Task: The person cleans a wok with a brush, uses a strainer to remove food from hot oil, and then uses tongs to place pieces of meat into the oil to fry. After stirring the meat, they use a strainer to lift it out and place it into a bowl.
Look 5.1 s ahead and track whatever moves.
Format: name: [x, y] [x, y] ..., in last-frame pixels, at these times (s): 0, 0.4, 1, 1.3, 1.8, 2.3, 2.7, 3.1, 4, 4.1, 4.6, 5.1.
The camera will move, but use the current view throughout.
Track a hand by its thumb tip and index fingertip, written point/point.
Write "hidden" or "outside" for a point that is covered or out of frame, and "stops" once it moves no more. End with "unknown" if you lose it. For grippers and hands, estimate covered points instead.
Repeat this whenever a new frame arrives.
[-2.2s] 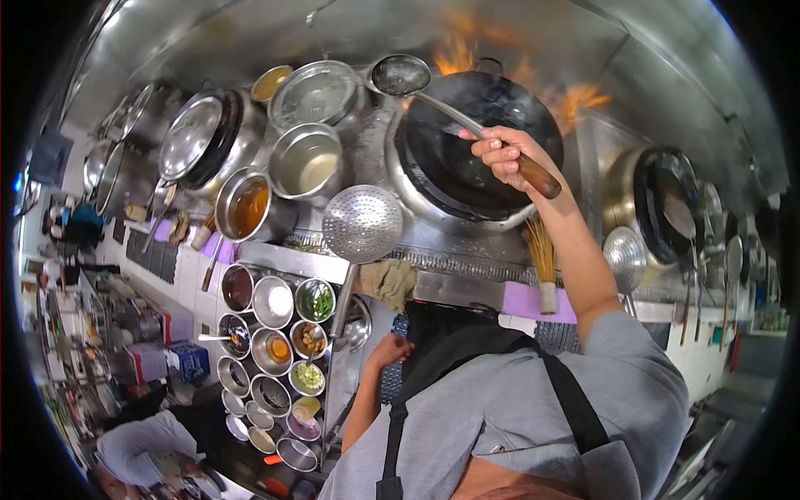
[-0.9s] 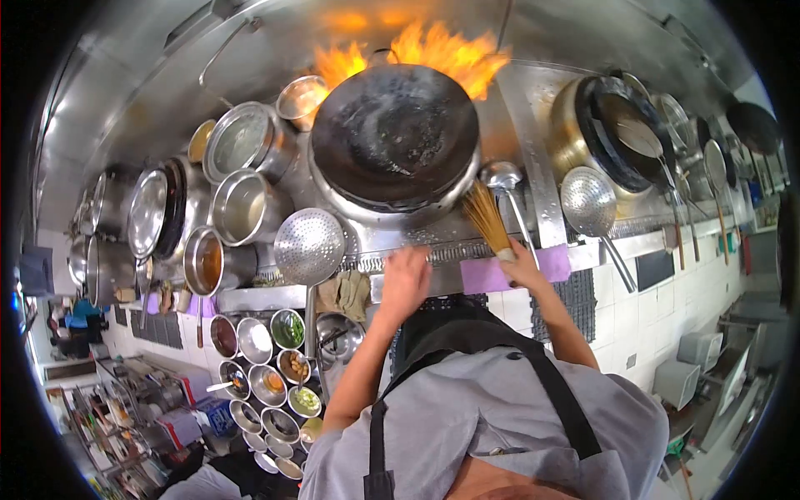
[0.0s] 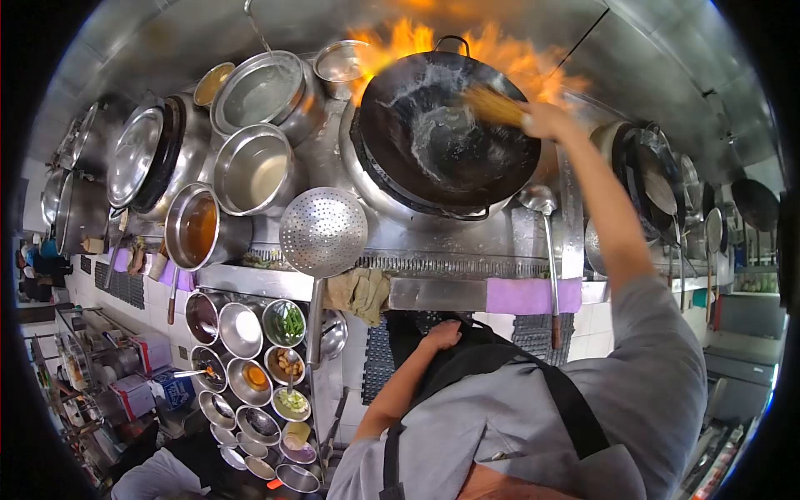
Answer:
bamboo wok brush: [500, 109] [513, 136] [544, 102] [544, 229] [520, 255] stops
perforated steel skimmer: [596, 247] [596, 247] [596, 247] [596, 247] [596, 247] [596, 247] [596, 247] [596, 247] [632, 238] [634, 235] [632, 234] [618, 246]
mesh strainer with metal handle: [660, 191] [660, 191] [660, 191] [660, 191] [660, 191] [660, 191] [660, 191] [660, 191] [671, 191] [670, 195] [682, 204] [694, 188]
browned fried meat pieces: hidden hidden hidden hidden hidden hidden hidden hidden [656, 190] [654, 194] [662, 204] [621, 244]
left hand: [458, 334]/[459, 323] [478, 323]/[481, 310] [455, 345]/[452, 331] [490, 333]/[489, 330] [586, 375]/[585, 367] [628, 413]/[625, 411] [660, 363]/[657, 356] [638, 305]/[636, 286] [656, 310]/[652, 308] [656, 309]/[653, 308] [654, 308]/[651, 306] [642, 315]/[639, 314]
right hand: [528, 129]/[517, 106] [553, 154]/[535, 129] [568, 146]/[569, 116] [544, 286]/[566, 257] [566, 352]/[573, 330] [604, 393]/[605, 383] [665, 336]/[668, 326] [682, 278]/[692, 263] [692, 256]/[690, 251] [692, 261]/[689, 256] [700, 285]/[696, 275] [706, 267]/[704, 256]

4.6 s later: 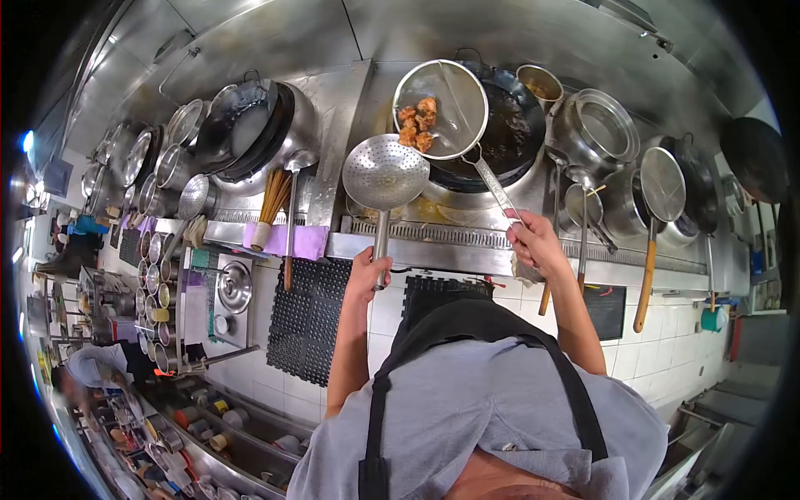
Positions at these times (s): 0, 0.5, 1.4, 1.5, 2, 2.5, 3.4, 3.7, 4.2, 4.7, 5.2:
perforated steel skimmer: [385, 174] [375, 191] stops
mesh strainer with metal handle: [440, 110] [496, 87] [454, 102] [453, 92] [544, 47] [541, 75] [668, 162] [661, 184] stops
browned fried meat pieces: [418, 125] [373, 187] [373, 194] stops
left hand: [390, 260]/[387, 258] [381, 271]/[379, 270] [394, 338]/[395, 337] [391, 333]/[392, 332] [395, 334]/[397, 334] [395, 328]/[395, 326] [392, 316]/[390, 314] [381, 325]/[383, 325] [362, 263]/[366, 265] [375, 206]/[367, 199] [328, 293]/[314, 284]
right hand: [515, 231]/[506, 215] [559, 205]/[554, 188] [495, 162]/[492, 167] [496, 152]/[492, 157] [585, 130]/[583, 114] [592, 187]/[593, 172] [639, 246]/[640, 239] [643, 252]/[642, 254] [473, 280]/[473, 270] [478, 306]/[481, 297] [377, 276]/[375, 280]

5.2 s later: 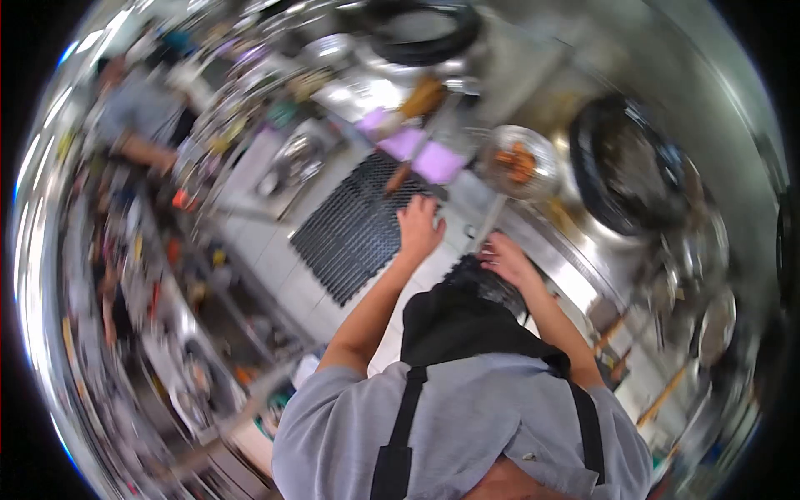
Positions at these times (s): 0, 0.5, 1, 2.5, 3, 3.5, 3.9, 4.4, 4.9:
perforated steel skimmer: [519, 165] [497, 167] [230, 340] [390, 282] [511, 202] [519, 159] stops
browned fried meat pieces: [515, 162] [488, 170] [221, 351] [202, 409] hidden hidden hidden hidden hidden
small steel bowl of raw battered meat: hidden [176, 353] [176, 353] [176, 353] [174, 342] [453, 313] [550, 274] [554, 255] [553, 255]
left hand: [440, 223]/[433, 206] [364, 415]/[367, 420] [332, 410]/[333, 407] [190, 357]/[188, 356] [190, 358]/[192, 358] [430, 335]/[432, 328] [530, 286]/[531, 284] [532, 265]/[529, 265] [475, 259]/[483, 267]
right hand: [495, 238]/[487, 239] [496, 292]/[495, 281] [268, 409]/[267, 399] [369, 367]/[372, 360] [462, 299]/[461, 299] [520, 288]/[522, 293] [543, 312]/[550, 308] [559, 347]/[558, 344] [684, 357]/[686, 352]

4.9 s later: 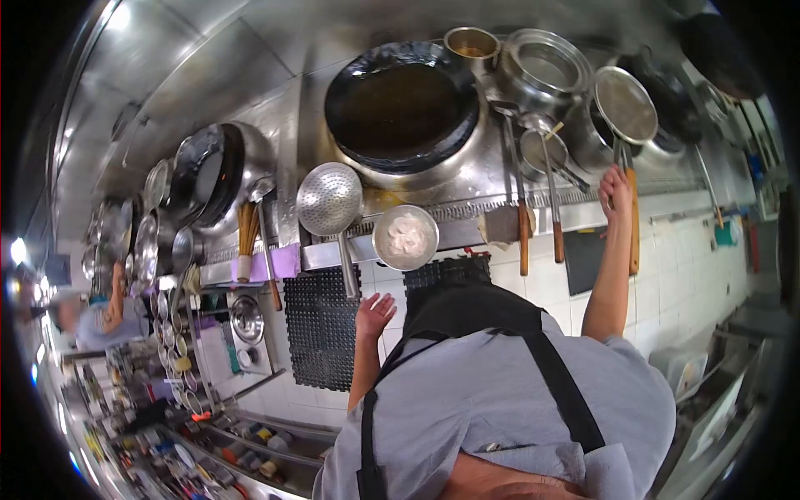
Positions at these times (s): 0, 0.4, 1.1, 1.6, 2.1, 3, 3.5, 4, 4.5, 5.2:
mesh strainer with metal handle: [625, 104] [462, 39] [377, 90] [435, 3] [536, 15] [617, 105] stops
small steel bowl of raw battered meat: [406, 237] [406, 237] [406, 237] [406, 237] [406, 237] [405, 238] [387, 236] [378, 221] [358, 211] [372, 209]
metal tongs: [570, 176] [570, 176] [570, 176] [570, 176] [570, 176] [570, 176] [572, 191] [487, 207] [402, 219] [418, 112]
left hand: [362, 297]/[378, 295] [341, 288]/[350, 283] [401, 349]/[401, 349] [399, 342]/[400, 339] [409, 349]/[410, 353] [395, 264]/[395, 264] [377, 264]/[381, 261] [369, 253]/[370, 253] [350, 247]/[353, 241] [361, 244]/[364, 238]
right hand: [610, 171]/[611, 163] [537, 124]/[532, 104] [430, 132]/[431, 136] [502, 75]/[496, 59] [580, 111]/[580, 99] [581, 170]/[585, 163] [592, 210]/[596, 201] [523, 224]/[519, 204] [462, 224]/[453, 208] [456, 118]/[453, 104]

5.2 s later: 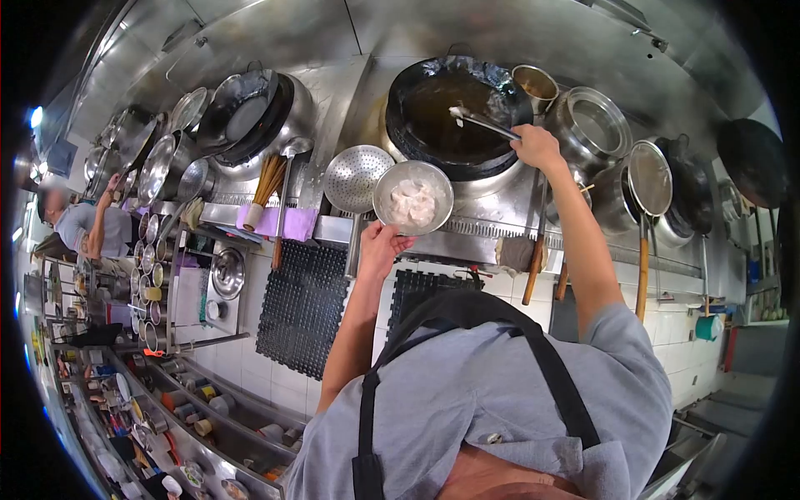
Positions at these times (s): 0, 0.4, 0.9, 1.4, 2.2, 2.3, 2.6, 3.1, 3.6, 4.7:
metal tongs: [488, 125] [460, 177] [451, 187] [492, 131] [454, 192] [459, 187] [474, 151] [472, 128] [447, 200] [506, 146]
right hand: [517, 142]/[517, 130] [499, 190]/[493, 174] [493, 207]/[489, 192] [531, 165]/[531, 149] [499, 213]/[494, 197] [509, 212]/[503, 196] [524, 190]/[521, 170] [499, 154]/[499, 139] [490, 217]/[483, 200] [532, 179]/[532, 165]

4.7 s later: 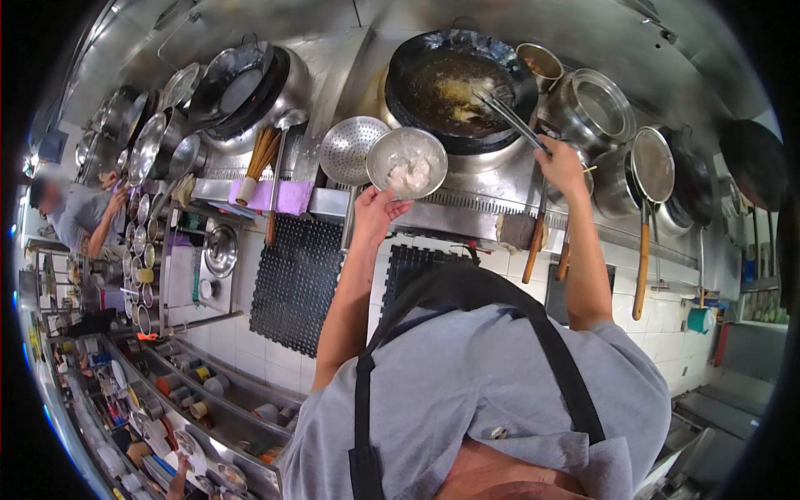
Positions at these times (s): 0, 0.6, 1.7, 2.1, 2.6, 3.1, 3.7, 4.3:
small steel bowl of raw battered meat: [408, 164] [406, 158] [415, 153] [417, 146] [404, 155] [407, 150] stops
metal tongs: [512, 120] [470, 163] [477, 144] [479, 76] [454, 104] [467, 120] [469, 139] [491, 122]
left hand: [391, 189]/[393, 186] [392, 182]/[394, 186] [398, 179]/[401, 179] [402, 171]/[404, 167] [390, 181]/[393, 181] [392, 175]/[392, 177] [390, 180]/[394, 181] [392, 171]/[393, 174]
right hand: [538, 155]/[538, 141] [516, 188]/[509, 171] [530, 173]/[523, 155] [526, 110]/[521, 93] [496, 131]/[493, 113] [516, 150]/[509, 131] [504, 163]/[501, 146] [530, 151]/[528, 136]

